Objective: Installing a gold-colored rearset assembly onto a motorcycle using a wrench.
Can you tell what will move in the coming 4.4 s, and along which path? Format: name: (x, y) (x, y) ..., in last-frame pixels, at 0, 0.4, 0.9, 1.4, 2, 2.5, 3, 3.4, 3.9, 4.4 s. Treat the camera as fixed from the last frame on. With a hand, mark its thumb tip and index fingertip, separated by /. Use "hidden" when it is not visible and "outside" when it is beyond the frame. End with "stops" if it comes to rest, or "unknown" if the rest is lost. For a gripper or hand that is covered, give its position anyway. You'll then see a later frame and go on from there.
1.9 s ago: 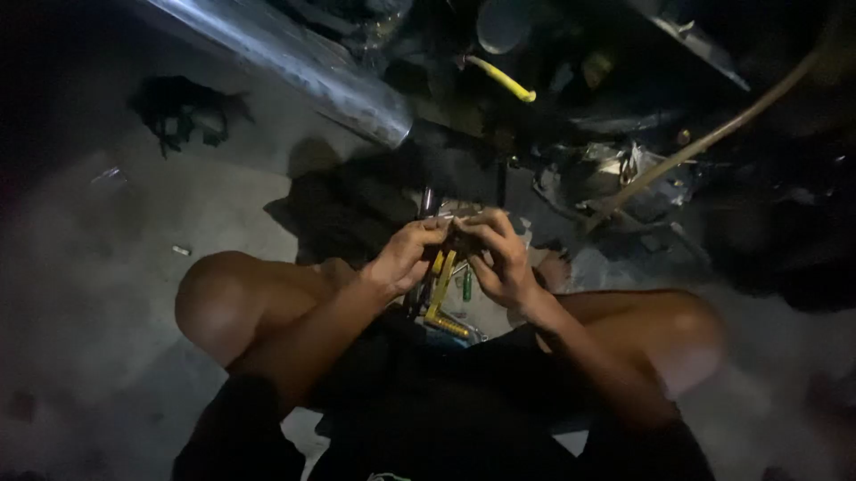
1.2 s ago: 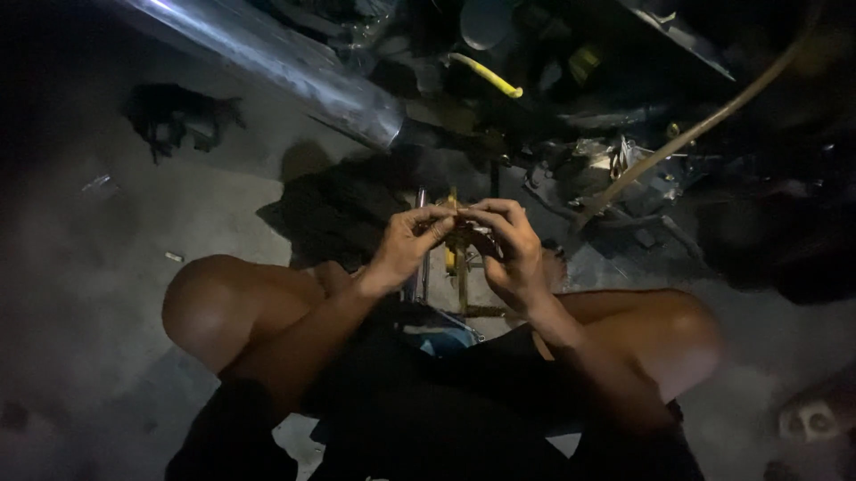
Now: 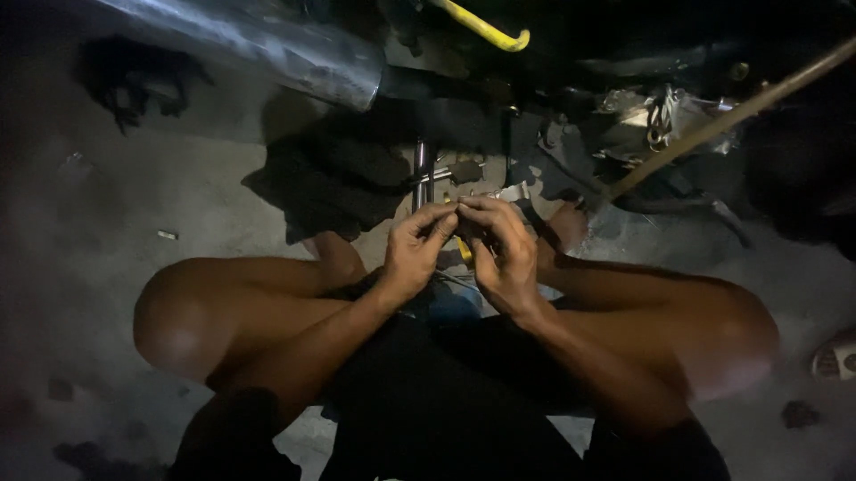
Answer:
gold rearset assembly: (461, 244) (462, 244) (459, 249) (470, 231) (469, 235) (411, 190) (419, 214) (410, 204) (415, 203) (419, 200)
left hand: (457, 218)/(464, 214) (458, 218)/(463, 220) (462, 227)/(463, 224) (440, 204)/(448, 209) (433, 201)/(424, 198) (416, 188)/(412, 174) (405, 168)/(425, 155) (351, 168)/(435, 176) (357, 172)/(441, 181) (362, 159)/(441, 168)
right hand: (468, 225)/(459, 209) (464, 229)/(455, 214) (463, 232)/(450, 222) (477, 209)/(486, 175) (484, 190)/(498, 172) (461, 232)/(456, 223) (451, 274)/(453, 261) (440, 272)/(443, 259) (451, 267)/(457, 267) (458, 260)/(457, 253)

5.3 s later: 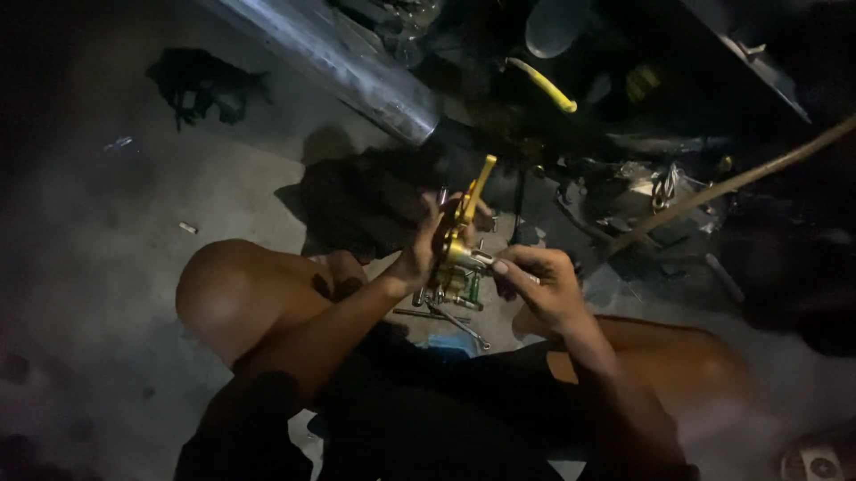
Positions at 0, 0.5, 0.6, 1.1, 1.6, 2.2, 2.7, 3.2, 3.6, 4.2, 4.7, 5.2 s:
gold rearset assembly: (460, 240) (481, 218) (477, 216) (488, 193) (506, 152) (505, 154) (486, 145) (481, 146) (481, 144) (480, 148) (478, 149) (486, 143)
silver brake master cylinder: hidden hidden hidden hidden hidden (458, 102) (453, 98) (456, 80) (465, 98) (461, 85) stops
left hand: (423, 194)/(482, 201) (499, 199)/(480, 200) (491, 203)/(474, 198) (512, 194)/(495, 167) (460, 55)/(440, 93) (484, 57)/(461, 80) (443, 86)/(461, 117) (458, 90)/(455, 123) (486, 94)/(475, 109) (466, 106)/(467, 125) (469, 107)/(461, 138) (477, 106)/(485, 129)
right hand: (495, 263)/(495, 278) (476, 278)/(487, 250) (481, 301)/(484, 256) (519, 227)/(519, 207) (521, 158)/(536, 161) (518, 166)/(527, 159) (503, 142)/(508, 138) (500, 142)/(503, 138) (494, 145)/(495, 146) (494, 148)/(498, 155) (494, 151)/(500, 160) (504, 143)/(507, 148)

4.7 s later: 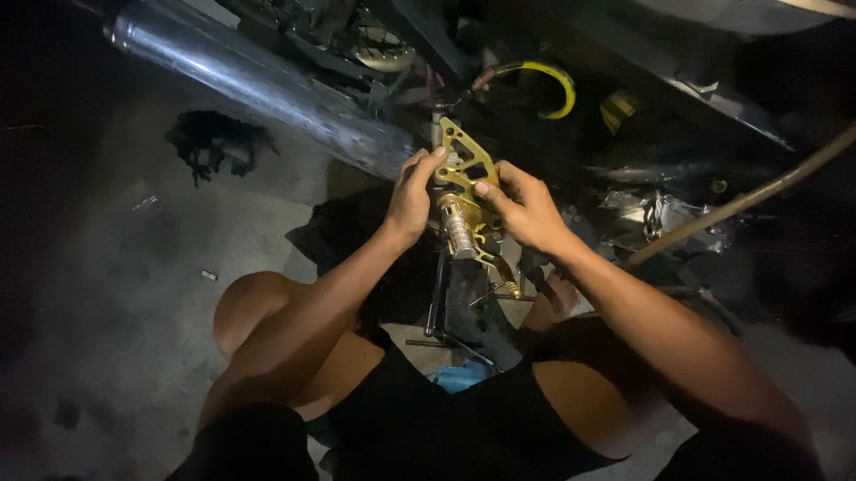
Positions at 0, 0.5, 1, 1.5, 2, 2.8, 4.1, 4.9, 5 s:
gold rearset assembly: (463, 187) (469, 181) (469, 182) (467, 185) (474, 189) (483, 183) (482, 182) (496, 200) (494, 196)
silver brake master cylinder: (437, 134) (439, 134) (441, 132) (443, 128) (446, 128) (442, 140) (439, 139) (445, 166) (450, 161)
left hand: (449, 151)/(445, 178) (454, 150)/(465, 168) (457, 149)/(461, 178) (455, 150)/(467, 176) (438, 137)/(455, 156) (450, 169)/(448, 170) (461, 161)/(452, 172) (462, 167)/(465, 170) (466, 164)/(469, 169)
right hand: (479, 187)/(486, 195) (487, 179)/(491, 184) (485, 180)/(492, 183) (477, 185)/(483, 190) (489, 179)/(496, 192) (500, 171)/(504, 186) (501, 172)/(508, 181) (586, 350)/(609, 316) (596, 317)/(588, 310)

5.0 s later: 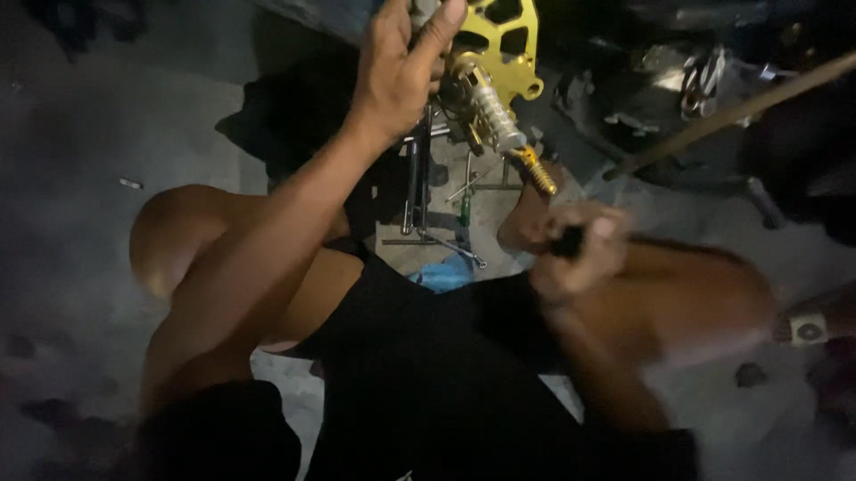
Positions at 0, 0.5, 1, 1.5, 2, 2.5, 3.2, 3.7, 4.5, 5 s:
gold rearset assembly: (495, 69) (491, 52) (489, 46) (493, 43) (472, 22) (479, 25) (469, 34) (461, 24) outside outside
silver brake master cylinder: (425, 11) outside outside outside outside outside outside outside outside outside
small metal bolt: hidden hidden hidden (466, 297) outside outside outside hidden hidden hidden
left hand: (453, 15)/(455, 25) outside/(455, 6) outside/(441, 16) outside/(442, 14) outside/(428, 11) outside/(440, 12) outside/(441, 19) (448, 40)/(438, 32) (461, 52)/(444, 3) (441, 55)/(439, 28)
right hand: (602, 223)/(593, 214) (471, 161)/(475, 168) (476, 159)/(476, 158) (486, 298)/(481, 282) outside outside (472, 7)/(482, 2) (468, 10)/(469, 7) (454, 1)/(468, 2) (437, 13)/(452, 10)

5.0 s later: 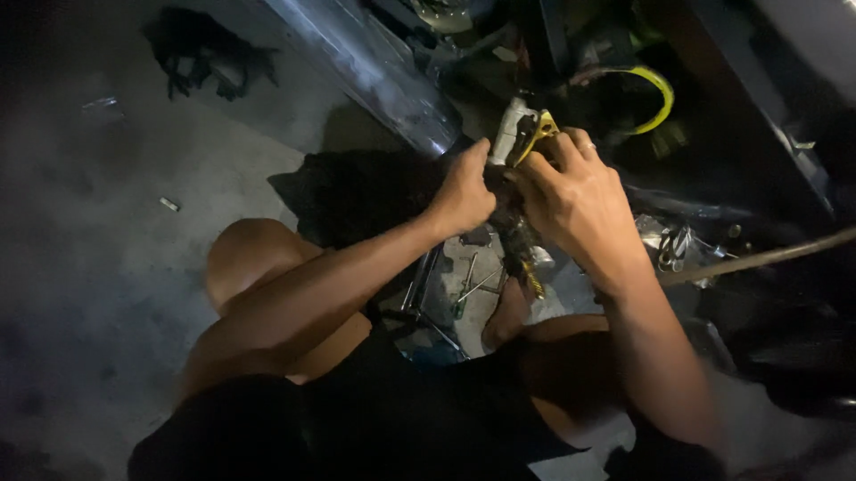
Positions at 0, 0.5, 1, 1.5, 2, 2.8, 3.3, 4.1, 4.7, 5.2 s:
gold rearset assembly: (530, 147) (524, 133) (520, 132) (525, 134) (524, 132) (526, 130) (528, 139) (536, 181) stops
silver brake master cylinder: (508, 131) (502, 125) (498, 123) (504, 121) (502, 121) (501, 120) (503, 126) (508, 144) stops
left hand: (494, 186)/(499, 168) (482, 141)/(491, 135) (498, 184)/(495, 162) (500, 180)/(493, 162) (484, 171)/(489, 162) (488, 168)/(485, 168) (489, 176)/(483, 170) (502, 173)/(487, 177) (536, 184)/(514, 169) (544, 173)/(507, 172)
right hand: (519, 169)/(531, 171) (496, 158)/(516, 158) (492, 161)/(519, 161) (503, 192)/(530, 158) (503, 161)/(520, 159) (511, 169)/(526, 170) (522, 163)/(533, 161) (562, 156)/(559, 140) (559, 154)/(561, 141) (551, 148)/(561, 182)

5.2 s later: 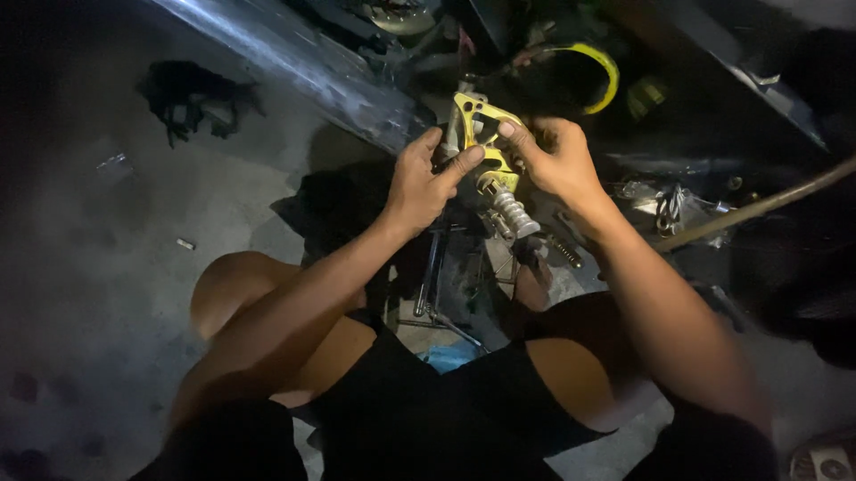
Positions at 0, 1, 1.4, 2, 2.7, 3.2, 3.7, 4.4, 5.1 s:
gold rearset assembly: (492, 163) (485, 149) (488, 149) (492, 165) (499, 177) (513, 171) (512, 185) (504, 190) (504, 190)
silver brake master cylinder: (455, 131) (458, 113) (456, 114) (456, 120) (469, 127) (465, 128) (460, 149) (454, 144) (451, 151)
left hand: (490, 150)/(462, 157) (490, 154)/(456, 132) (489, 155)/(455, 129) (494, 155)/(476, 136) (499, 166)/(490, 160) (498, 158)/(482, 155) (495, 156)/(486, 144) (485, 160)/(475, 148) (484, 159)/(476, 153)
right hand: (499, 126)/(518, 158) (512, 129)/(524, 171) (509, 127)/(522, 163) (502, 132)/(534, 110) (519, 148)/(512, 118) (630, 168)/(627, 144) (468, 341)/(453, 317) (457, 253)/(453, 257) (433, 268)/(434, 269)

